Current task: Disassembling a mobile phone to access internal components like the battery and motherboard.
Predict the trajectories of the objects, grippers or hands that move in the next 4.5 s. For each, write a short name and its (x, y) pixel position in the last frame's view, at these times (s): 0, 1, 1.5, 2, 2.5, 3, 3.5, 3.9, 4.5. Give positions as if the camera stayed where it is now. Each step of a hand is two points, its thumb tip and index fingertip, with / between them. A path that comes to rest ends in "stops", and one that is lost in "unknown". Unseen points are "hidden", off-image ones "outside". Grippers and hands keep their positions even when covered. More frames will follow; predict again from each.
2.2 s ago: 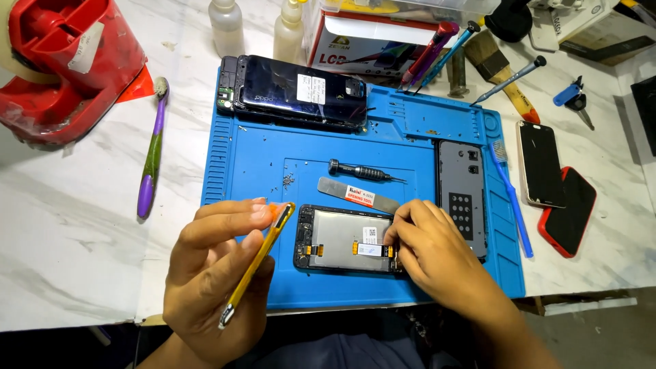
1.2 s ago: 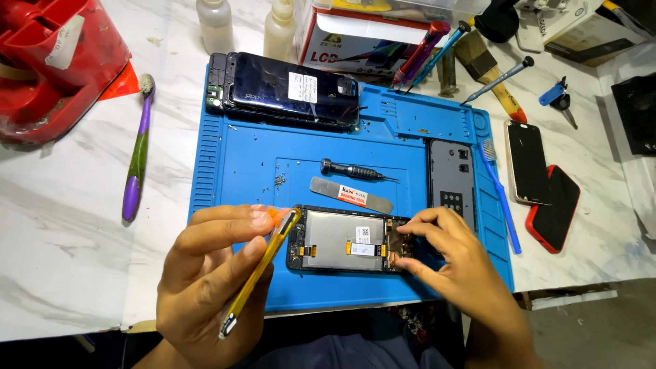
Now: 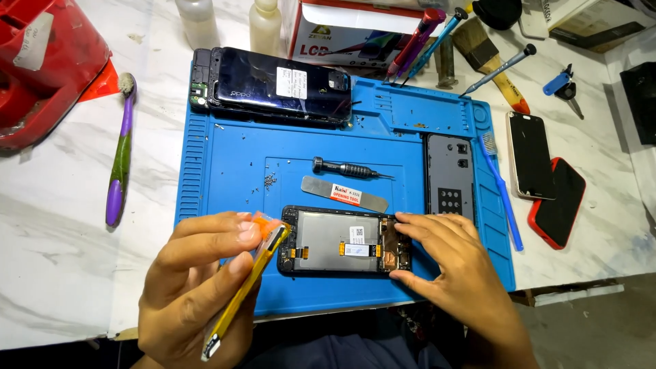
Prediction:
phone battery with yellow edge and orange tab: (241, 289) (267, 275) (268, 275) (273, 276) (312, 257) (344, 254) (361, 249) stops
left hand: (257, 261)/(251, 261) (282, 273)/(280, 253) (275, 285)/(284, 255) (270, 275)/(293, 253) (293, 260)/(337, 242) (358, 295)/(388, 240) (371, 281)/(389, 231) (363, 299)/(385, 226) (359, 299)/(376, 226)
right hand: (390, 276)/(396, 227) (388, 271)/(389, 262) (406, 280)/(388, 265) (413, 287)/(391, 272) (396, 271)/(375, 255) (412, 285)/(396, 267) (424, 292)/(408, 276) (428, 295)/(402, 280) (418, 290)/(394, 272)

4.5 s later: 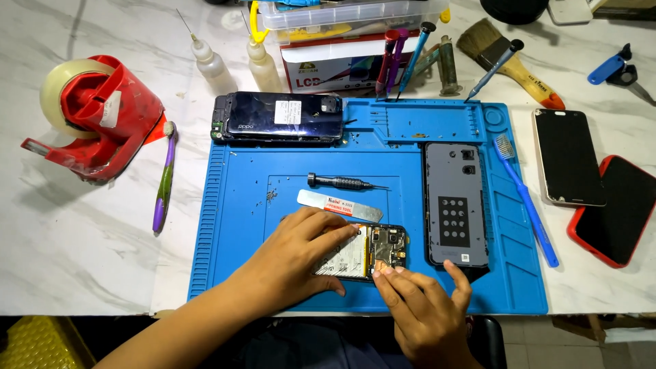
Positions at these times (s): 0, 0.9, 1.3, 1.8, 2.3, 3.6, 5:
phone battery with yellow edge and orange tab: (338, 250) (335, 249) (332, 247) (332, 246) (328, 245) (323, 243) (320, 243)
left hand: (345, 299)/(354, 229) (344, 291)/(355, 246) (347, 273)/(364, 265) (343, 264)/(366, 267) (339, 264)/(364, 267) (334, 264)/(358, 263) (328, 269)/(361, 264)
right hand: (401, 294)/(378, 274) (394, 288)/(373, 272) (401, 293)/(375, 275) (403, 293)/(380, 274) (397, 289)/(376, 273) (395, 284)/(371, 267) (398, 280)/(373, 262)

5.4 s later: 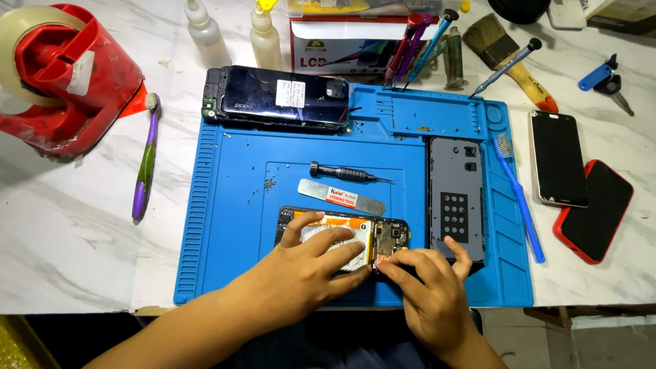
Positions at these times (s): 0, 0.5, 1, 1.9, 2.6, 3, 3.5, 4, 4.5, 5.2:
phone battery with yellow edge and orange tab: (334, 242) (333, 242) (331, 245) (336, 246) (354, 261) stops
left hand: (337, 268)/(367, 268) (344, 267)/(363, 263) (341, 264)/(357, 265) (340, 275)/(356, 242) (374, 269)/(391, 262) (387, 256)/(419, 245) (386, 252)/(427, 240) (390, 255)/(419, 249) (379, 250)/(417, 245) (330, 279)/(364, 220)
right hand: (404, 272)/(379, 263) (393, 284)/(375, 266) (406, 285)/(378, 268) (400, 282)/(378, 268) (396, 287)/(381, 271) (408, 295)/(386, 271) (401, 288)/(386, 273) (399, 289)/(385, 275) (400, 288)/(387, 274) (410, 290)/(402, 276)

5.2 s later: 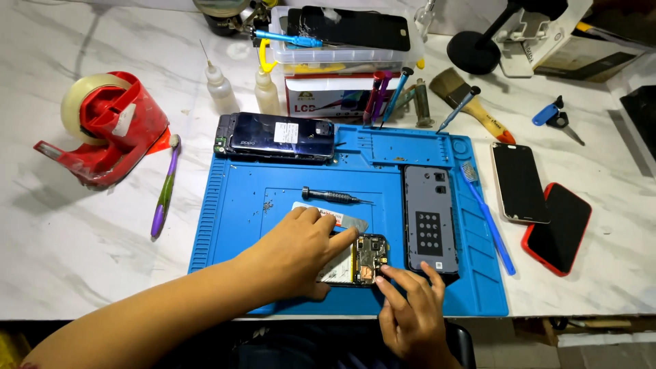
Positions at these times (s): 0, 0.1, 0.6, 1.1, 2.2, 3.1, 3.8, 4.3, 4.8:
phone battery with yellow edge and orange tab: (330, 261) (327, 262) (342, 262) (318, 317) (272, 284) (269, 278) stops
opened black phone with exposed motherboard: (338, 260) (336, 259) (356, 250) (332, 291) (299, 273) stops
flat metal opening tool with red and white label: (331, 215) (331, 215) (331, 215) (331, 215) (353, 184) (353, 235) (364, 208) (359, 206) (355, 211)
left hand: (319, 291)/(346, 236) (320, 293)/(340, 236) (351, 291)/(345, 230) (316, 292)/(316, 231) (302, 277)/(308, 237) stops
right hand: (389, 298)/(379, 282) (387, 300)/(388, 280) (374, 291)/(372, 254) (347, 292)/(346, 260) (364, 213)/(367, 203) (339, 248)/(347, 231) (358, 227)/(360, 214) (355, 221)/(357, 211) (345, 224)/(348, 227)

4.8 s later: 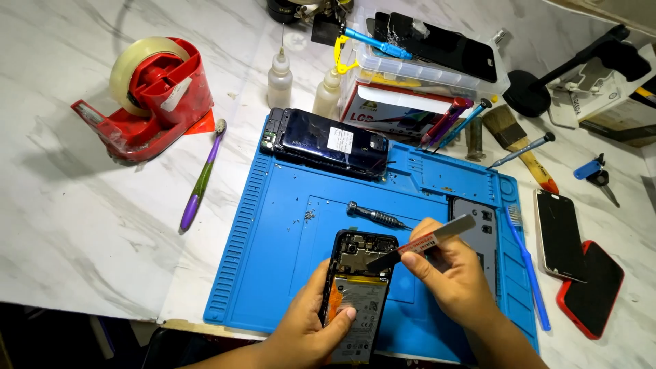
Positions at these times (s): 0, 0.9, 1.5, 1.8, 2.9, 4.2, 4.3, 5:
opened black phone with exposed motherboard: (357, 301) (358, 303) (365, 304) stops
flat metal opening tool with red and white label: (421, 243) (442, 236) (369, 241) stops
left hand: (355, 306)/(360, 263) (356, 312)/(359, 270) (359, 320)/(366, 272) (359, 320)/(365, 272) (360, 322)/(370, 274) stops
right hand: (405, 254)/(406, 257) (428, 248)/(421, 250) (379, 285)/(380, 261) (377, 285)/(378, 257) (381, 290)/(382, 266) (379, 291)/(384, 274) (379, 290)/(381, 272) (381, 287)/(380, 263)

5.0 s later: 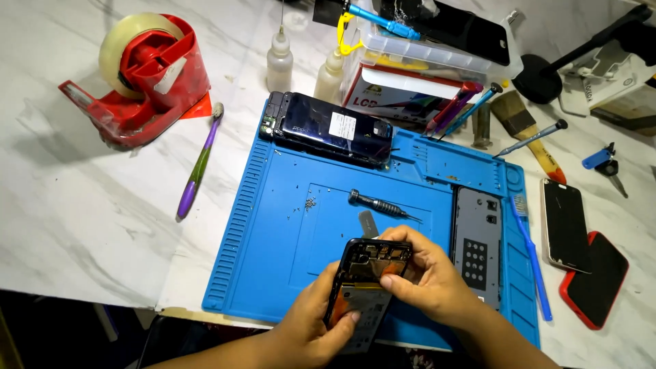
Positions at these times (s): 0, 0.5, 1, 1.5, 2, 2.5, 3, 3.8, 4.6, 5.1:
phone battery with yellow edge and orange tab: (361, 315) (362, 315) (362, 315) (363, 317) (362, 317) (362, 317) (361, 316) (362, 317) (344, 310) (345, 310)
opened black phone with exposed motherboard: (366, 296) (368, 296) (368, 297) (369, 299) (369, 298) (368, 298) (368, 297) (368, 298) (347, 290) (349, 291)
left hand: (358, 314)/(368, 269) (354, 318)/(368, 269) (356, 316)/(368, 269) (355, 319)/(369, 266) (353, 322)/(368, 267) (353, 322)/(367, 269) (357, 317)/(369, 267) (355, 321)/(365, 267) (346, 307)/(339, 252) (347, 310)/(341, 254)
right hand: (382, 278)/(381, 254) (384, 283)/(386, 261) (381, 281)/(384, 259) (383, 283)/(388, 261) (382, 285)/(389, 264) (381, 286)/(385, 264) (381, 285)/(393, 254) (381, 285)/(384, 259) (371, 275)/(366, 270) (365, 284)/(365, 283)

